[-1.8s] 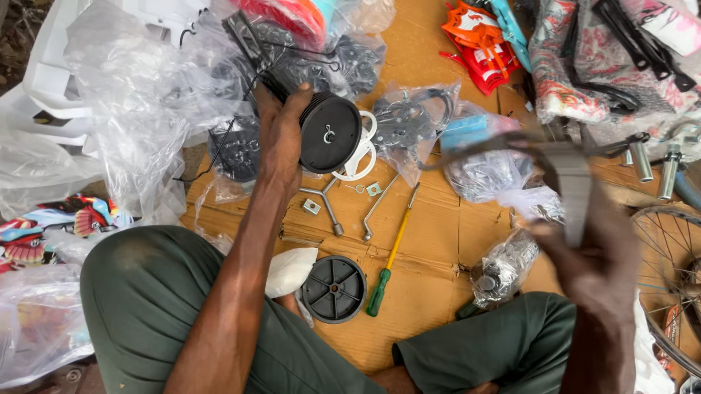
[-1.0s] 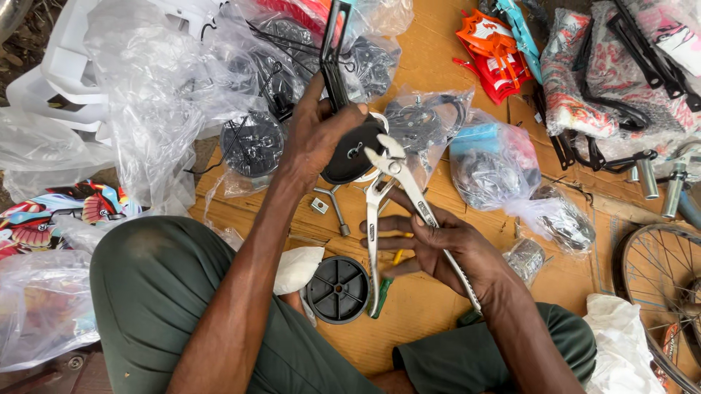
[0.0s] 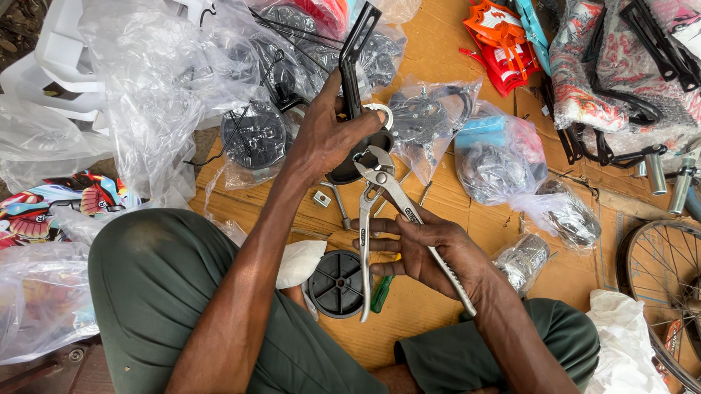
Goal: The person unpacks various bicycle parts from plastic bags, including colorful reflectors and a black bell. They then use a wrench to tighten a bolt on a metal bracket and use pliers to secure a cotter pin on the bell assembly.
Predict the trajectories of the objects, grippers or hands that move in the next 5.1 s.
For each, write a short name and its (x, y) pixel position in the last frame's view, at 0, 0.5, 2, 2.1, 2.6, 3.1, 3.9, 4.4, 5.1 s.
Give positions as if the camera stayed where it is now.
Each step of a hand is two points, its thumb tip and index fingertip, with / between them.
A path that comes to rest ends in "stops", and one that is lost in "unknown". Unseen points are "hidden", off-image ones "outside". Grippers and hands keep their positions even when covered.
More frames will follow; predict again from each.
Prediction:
black plastic wheel with metal bracket: (359, 140) (350, 125) (347, 110) (337, 99) (334, 115) (338, 117) (321, 107) (329, 114) (331, 114)
silver slip-joint pliers: (388, 208) (382, 201) (386, 192) (395, 195) (399, 178) (407, 183) (395, 200) (379, 192) (373, 193)
left hand: (382, 118)/(362, 76) (359, 95)/(333, 63) (345, 78)/(311, 51) (322, 68)/(300, 55) (326, 76)/(300, 61) (332, 88)/(295, 61) (293, 72)/(278, 81) (300, 87)/(285, 93) (298, 92)/(285, 99)
right hand: (400, 214)/(371, 204) (382, 211)/(363, 201) (388, 199)/(372, 180) (377, 200)/(372, 205) (417, 198)/(383, 150) (419, 187)/(378, 148) (382, 206)/(369, 191) (367, 194)/(359, 189) (359, 188)/(354, 198)

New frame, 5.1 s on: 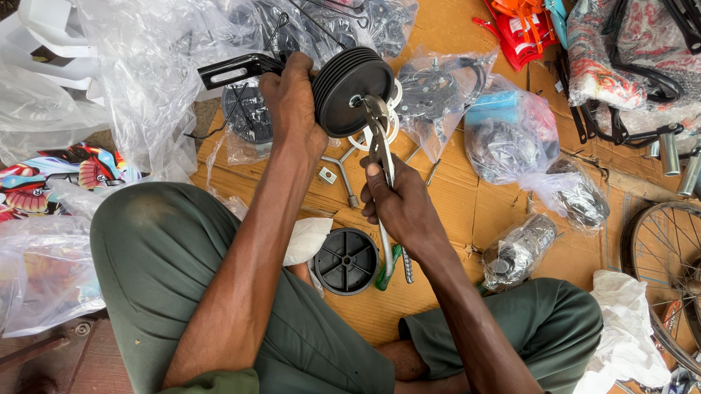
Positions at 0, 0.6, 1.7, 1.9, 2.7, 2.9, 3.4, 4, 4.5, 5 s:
black plastic wheel with metal bracket: (340, 86) (340, 82) (340, 77) (343, 80) (344, 78) (345, 77) (335, 75) (339, 72) (356, 62) (354, 81)
silver slip-joint pliers: (382, 170) (378, 188) (362, 179) (362, 178) (359, 179) (359, 182) (350, 174) (348, 175) (391, 176) (384, 187)
left hand: (305, 61)/(290, 69) (304, 51)/(298, 60) (308, 39)/(318, 50) (309, 40)/(323, 54) (313, 44)/(325, 57) (316, 47)/(322, 55) (306, 43)/(310, 53) (313, 53)/(319, 56) (326, 15)/(318, 40) (328, 24)/(318, 43)
right hand: (368, 164)/(363, 175) (379, 151)/(357, 184) (389, 161)/(323, 171) (388, 159)/(327, 167) (374, 161)/(327, 156) (359, 150)/(316, 149) (370, 156)/(313, 163) (351, 157)/(315, 163) (386, 163)/(360, 166) (378, 172)/(355, 182)

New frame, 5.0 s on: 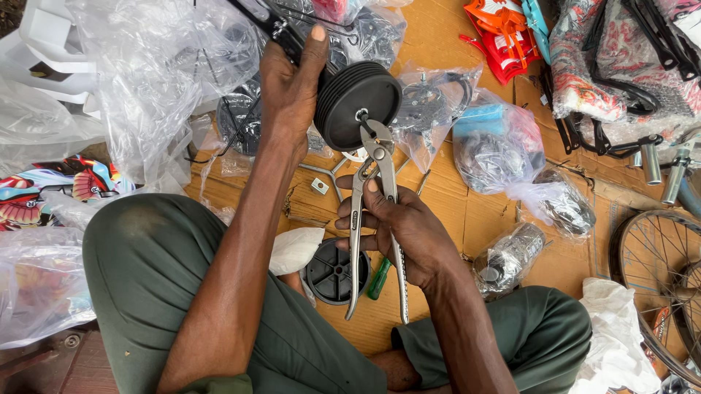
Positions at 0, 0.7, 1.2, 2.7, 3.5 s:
black plastic wheel with metal bracket: (346, 94) (347, 109) (339, 133) (344, 124) (320, 79)
silver slip-joint pliers: (376, 197) (380, 199) (378, 206) (368, 214) (367, 232)
left hand: (320, 40)/(311, 58) (329, 41)/(318, 52) (353, 76)/(325, 93) (362, 91)/(354, 111) (277, 12)/(326, 37)
right hand: (370, 182)/(348, 192) (349, 190)/(347, 217) (350, 215)/(370, 225) (359, 202)/(336, 208) (368, 200)/(379, 181)

